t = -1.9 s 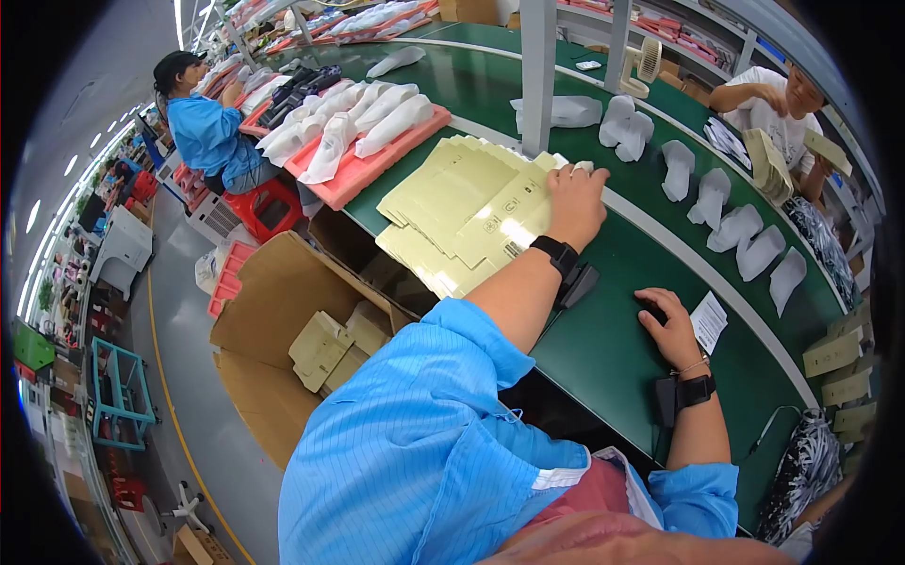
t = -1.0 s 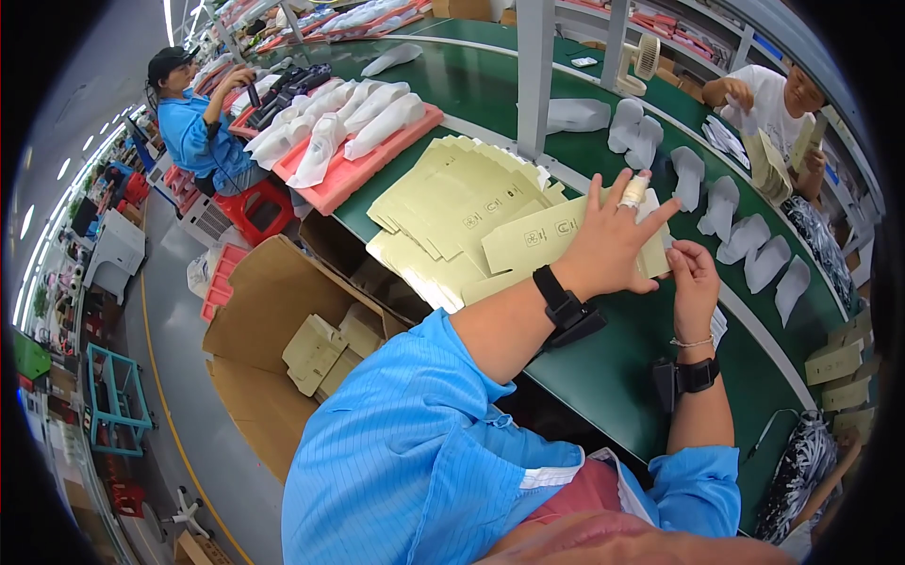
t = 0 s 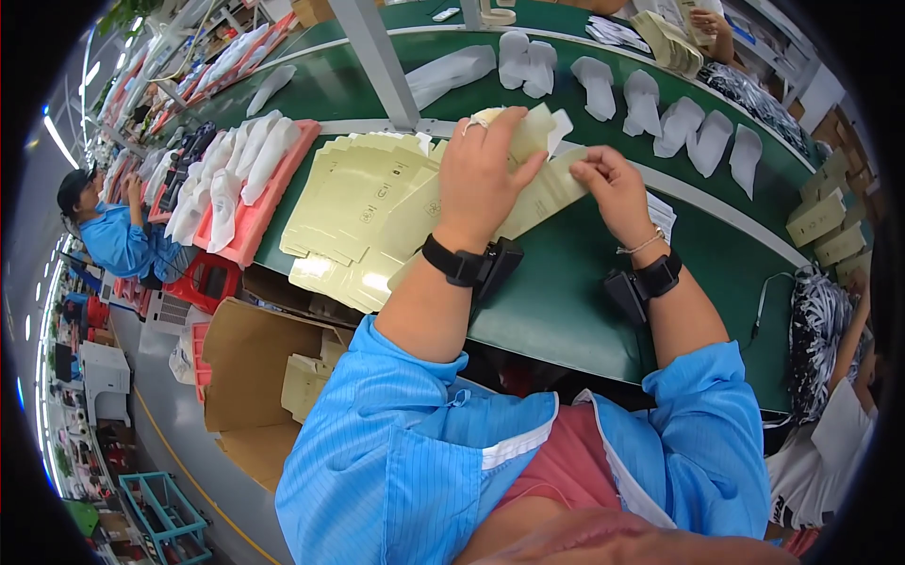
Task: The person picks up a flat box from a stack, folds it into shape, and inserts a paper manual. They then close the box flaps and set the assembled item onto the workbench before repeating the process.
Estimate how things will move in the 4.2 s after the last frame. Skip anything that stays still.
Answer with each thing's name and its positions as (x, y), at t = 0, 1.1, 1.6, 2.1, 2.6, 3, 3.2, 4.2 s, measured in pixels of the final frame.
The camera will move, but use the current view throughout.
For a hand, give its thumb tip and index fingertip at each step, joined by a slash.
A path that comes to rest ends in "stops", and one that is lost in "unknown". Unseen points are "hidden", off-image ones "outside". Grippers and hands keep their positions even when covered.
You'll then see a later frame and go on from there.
pale yellow cardboard box: (488, 191) (465, 143) (465, 145) (469, 114) (574, 163) (569, 158) (569, 159) (546, 139)
left hand: (539, 170)/(520, 111) (432, 121)/(429, 87) (423, 123)/(438, 90) (517, 137)/(407, 99) (542, 174)/(538, 114) (571, 198)/(565, 157) (573, 198)/(569, 161) (562, 159)/(518, 109)
right hand: (574, 169)/(571, 159) (559, 176)/(569, 138) (562, 195)/(560, 167) (593, 152)/(622, 100) (606, 171)/(614, 95) (593, 159)/(592, 97) (585, 169)/(584, 108) (586, 239)/(566, 200)

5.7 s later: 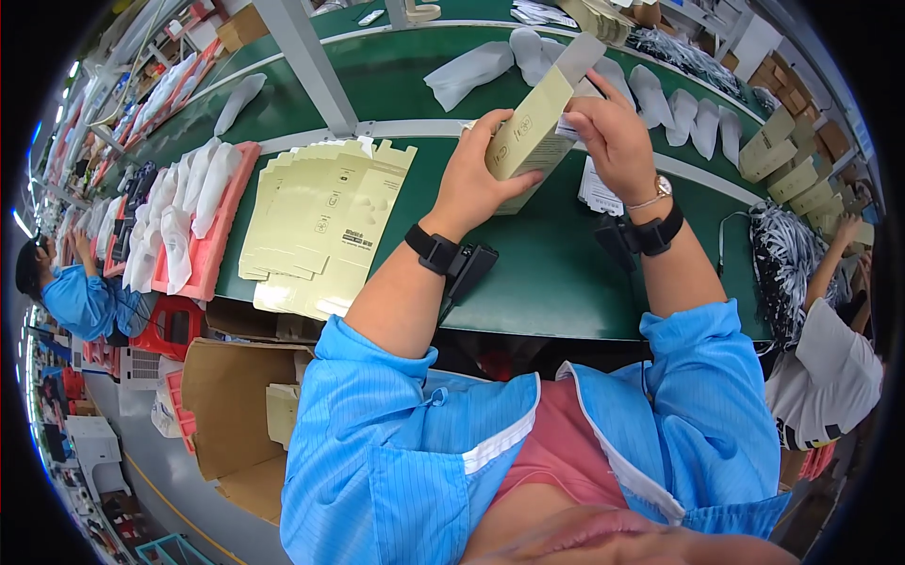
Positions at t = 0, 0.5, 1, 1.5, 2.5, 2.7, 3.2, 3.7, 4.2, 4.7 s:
pale yellow cardboard box: (536, 131) (549, 145) (509, 94) (535, 70) (552, 56) stops
white paper manual: (568, 129) (588, 109) hidden hidden hidden hidden hidden hidden hidden hidden
left hand: (542, 179)/(511, 114) (552, 191)/(526, 122) (519, 154)/(470, 98) (511, 156)/(504, 123) (522, 168)/(517, 149) (516, 175)/(512, 155) (511, 190)/(518, 177) (512, 191)/(516, 178) stops
right hand: (587, 114)/(578, 111) (593, 85)/(591, 84) (537, 81)/(538, 65) (537, 57)/(544, 47) (562, 60)/(563, 32) (501, 173)/(488, 146) (493, 186)/(483, 153) stops

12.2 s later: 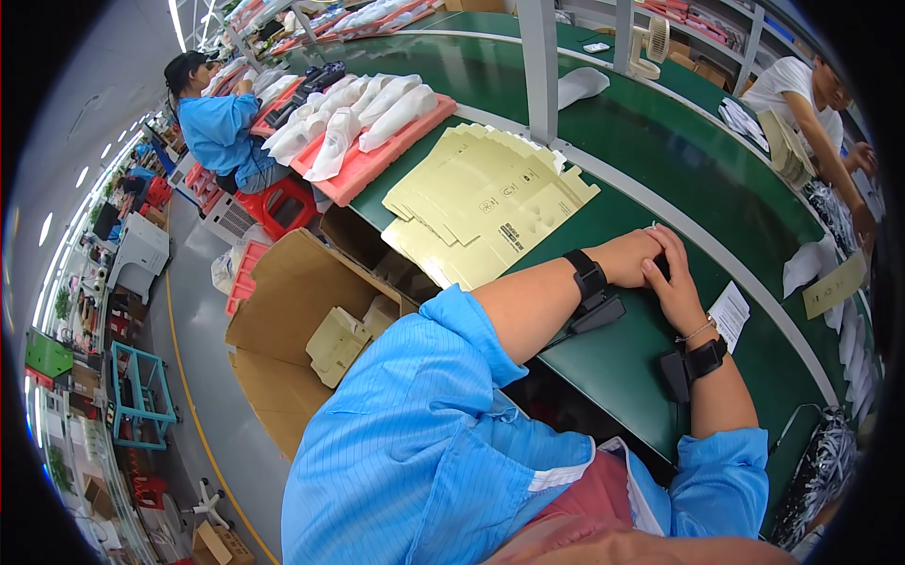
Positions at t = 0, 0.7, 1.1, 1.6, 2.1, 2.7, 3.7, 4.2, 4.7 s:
pale yellow cardboard box: (512, 212) (512, 212) (512, 212) (512, 212) (512, 212) (516, 208) (657, 205) (652, 215) (629, 188)
left hand: (655, 282)/(666, 267) (674, 279)/(678, 267) (686, 276)/(691, 265) (689, 274)/(696, 261) (677, 279)/(677, 269) (524, 243)/(521, 170) (572, 199)/(697, 178) (555, 208)/(699, 190) (587, 191)/(681, 168)
right hand: (645, 263)/(651, 231) (663, 260)/(663, 229) (672, 256)/(673, 226) (671, 253)/(671, 226) (668, 260)/(671, 228) (629, 278)/(636, 240) (615, 279)/(617, 246) (620, 284)/(624, 247) (610, 276)/(610, 253)

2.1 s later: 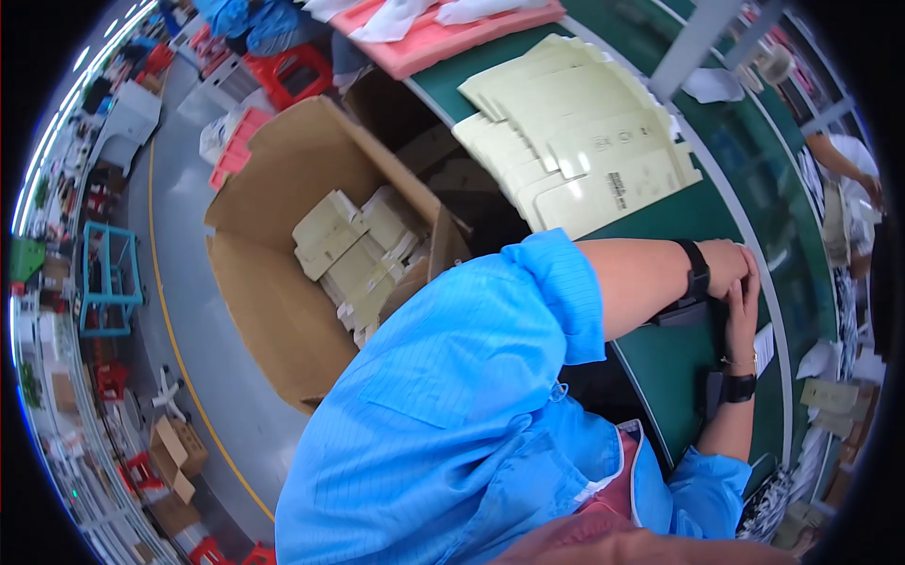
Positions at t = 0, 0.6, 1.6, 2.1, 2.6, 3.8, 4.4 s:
pale yellow cardboard box: (617, 164) (617, 155) (800, 269) (787, 268) (776, 227) (697, 204) (683, 211)
left hand: (728, 295)/(730, 285) (609, 194)/(630, 116) (779, 241)/(819, 253) (754, 231)/(817, 265) (785, 235)/(809, 232) (732, 271)/(732, 256) (716, 322)/(731, 297)
right hand: (736, 280)/(746, 250) (696, 277)/(716, 245) (684, 273)/(695, 241) (690, 282)/(704, 247) (678, 266)/(685, 243) (694, 290)/(698, 270) (829, 301)/(832, 290)

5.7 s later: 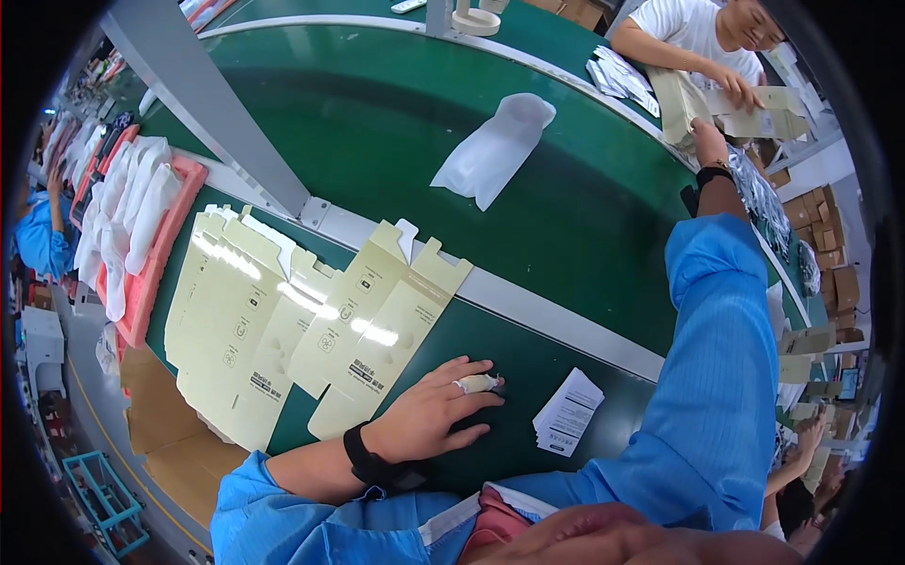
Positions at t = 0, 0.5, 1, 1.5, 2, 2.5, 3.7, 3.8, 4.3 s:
pale yellow cardboard box: (679, 107) (714, 199) (432, 460) (428, 460) (423, 454) (644, 282) (694, 129) stops
left hand: (484, 428)/(499, 400) (488, 417)/(500, 381) (479, 446)/(496, 411) (451, 458)/(481, 439) (444, 452)/(477, 441) (500, 412)/(509, 394) (499, 427)/(511, 413) (507, 417)/(516, 403) (513, 397)/(521, 383)
right hand: (690, 132)/(692, 126) (794, 247)/(810, 245) (694, 416)/(717, 413) (682, 419)/(707, 412) (678, 421)/(702, 408) (693, 363)/(715, 338) (687, 206)/(688, 190) (650, 296)/(647, 272) outside/(359, 541)

